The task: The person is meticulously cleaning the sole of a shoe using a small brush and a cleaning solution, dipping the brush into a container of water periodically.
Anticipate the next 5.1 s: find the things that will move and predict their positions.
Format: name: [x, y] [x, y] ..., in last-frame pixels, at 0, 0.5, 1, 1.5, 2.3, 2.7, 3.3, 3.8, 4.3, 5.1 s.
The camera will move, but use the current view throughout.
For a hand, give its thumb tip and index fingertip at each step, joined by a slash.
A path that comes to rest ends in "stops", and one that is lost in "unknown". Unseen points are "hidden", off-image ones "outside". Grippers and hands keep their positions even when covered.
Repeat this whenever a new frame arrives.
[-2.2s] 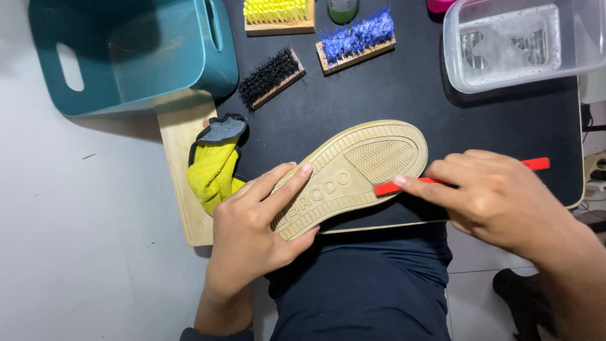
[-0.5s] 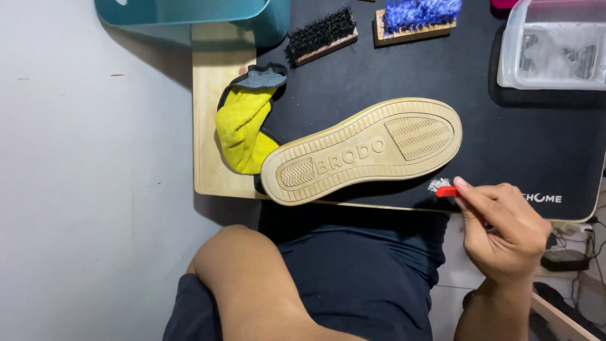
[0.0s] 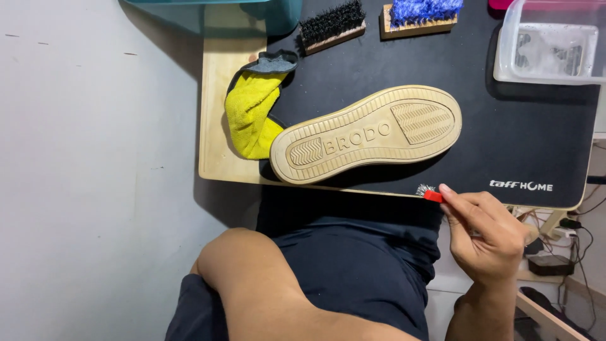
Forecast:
small red-handled brush: [439, 198] [412, 211] [416, 195] [422, 138] [408, 122] [390, 122] [395, 128] [378, 135] [378, 151] [361, 140]
right hand: [444, 197]/[445, 187] [422, 221]/[419, 208] [430, 204]/[422, 195] [413, 134]/[384, 135] [404, 124]/[365, 124] [371, 136]/[347, 126] [376, 139]/[348, 128] [355, 149]/[330, 135] [359, 163]/[328, 148] [341, 160]/[314, 146]

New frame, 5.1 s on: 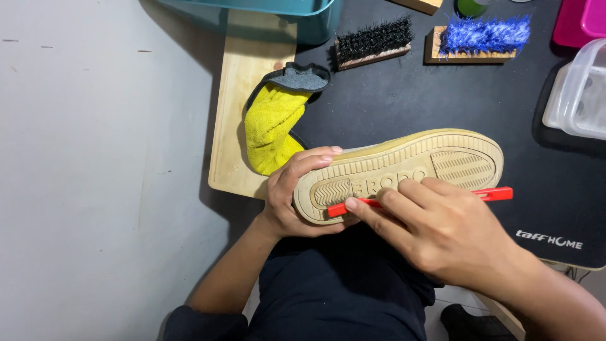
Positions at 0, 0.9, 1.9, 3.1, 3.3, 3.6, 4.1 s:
small red-handled brush: [409, 202] [486, 208] [521, 211] [542, 206] [574, 199] [567, 200] [485, 186]
right hand: [383, 219]/[354, 199] [479, 213]/[434, 193] [521, 201]/[481, 194] [538, 199]/[498, 189] [559, 193]/[516, 186] [558, 194]/[521, 182] [467, 191]/[445, 169]

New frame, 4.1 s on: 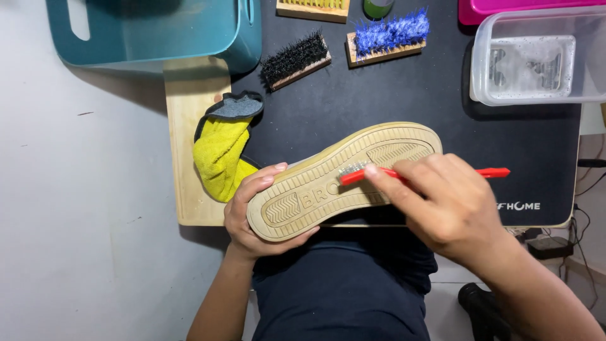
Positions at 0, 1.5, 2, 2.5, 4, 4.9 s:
sneaker with tan rubber sole: [341, 185] [336, 184] [329, 170] [332, 182] [339, 184] [324, 187]
small red-handled brush: [409, 174] [440, 213] [353, 182] [364, 173] outside [355, 157]
right hand: [395, 183]/[371, 166] [430, 211]/[407, 195] [340, 197]/[315, 175] [356, 182]/[327, 167] [605, 103]/outside [326, 163]/[325, 157]

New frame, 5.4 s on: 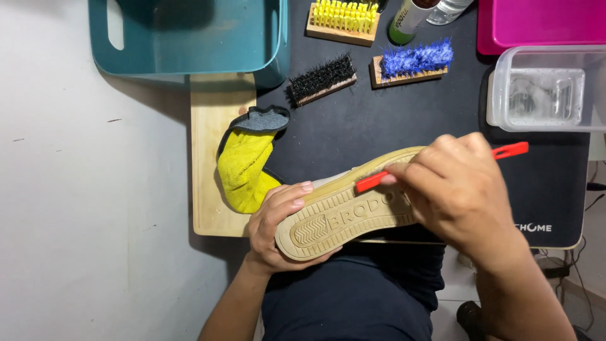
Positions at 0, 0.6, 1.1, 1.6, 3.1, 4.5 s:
small red-handled brush: [428, 169] [477, 146] [502, 161] [499, 165] [484, 187] [488, 244]
right hand: [385, 171]/[396, 169] [437, 151]/[440, 150] [472, 152]/[474, 158] [472, 153]/[473, 159] [477, 178]/[473, 186] [467, 230]/[467, 234]

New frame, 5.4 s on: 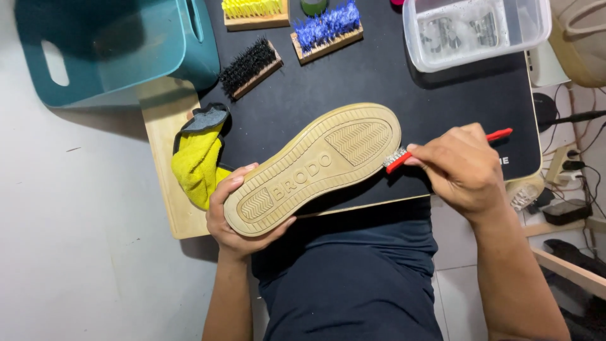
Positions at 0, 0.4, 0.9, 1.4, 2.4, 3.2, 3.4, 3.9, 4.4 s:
small red-handled brush: [437, 149] [448, 131] [448, 126] [368, 192] [367, 195] [392, 187] [391, 188] [362, 200] [330, 212]
right hand: [407, 155]/[407, 156] [416, 140]/[419, 138] [414, 147]/[416, 142] [342, 193]/[339, 187] [344, 190]/[343, 187] [364, 185]/[366, 180] [363, 186]/[366, 181] [338, 202]/[341, 198] [304, 213]/[300, 210]

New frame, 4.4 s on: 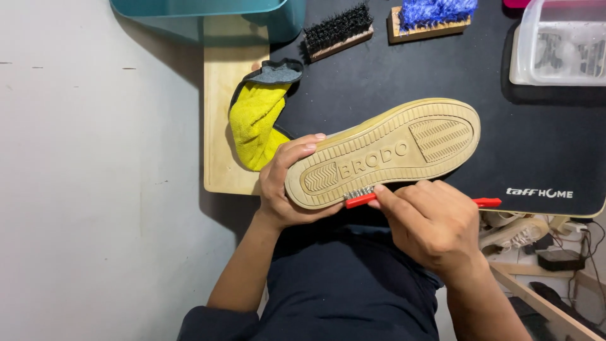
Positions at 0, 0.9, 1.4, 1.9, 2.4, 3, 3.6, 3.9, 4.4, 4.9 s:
sneaker with tan rubber sole: [383, 153] [374, 158] [375, 159] [369, 164] [359, 168] [360, 166] [363, 163] [366, 161] [373, 151] [379, 152]
small red-handled brush: [409, 199] [347, 221] [429, 203] [320, 222] [332, 238] [335, 248] [314, 233] [373, 226] [405, 193] [423, 189]
left hand: [347, 205]/[314, 150] [325, 202]/[306, 149] [346, 207]/[304, 148] [335, 210]/[300, 147] [325, 219]/[296, 149] [334, 212]/[298, 150] [327, 200]/[298, 149] [335, 210]/[301, 147] [340, 206]/[304, 143] [343, 201]/[307, 141]
right hand: [380, 193]/[373, 190] [312, 221]/[319, 203] [398, 192]/[401, 189] [333, 226]/[309, 200] [348, 244]/[323, 214] [337, 239]/[309, 213] [314, 232]/[284, 205] [376, 217]/[337, 203] [404, 190]/[372, 184] [423, 188]/[389, 175]

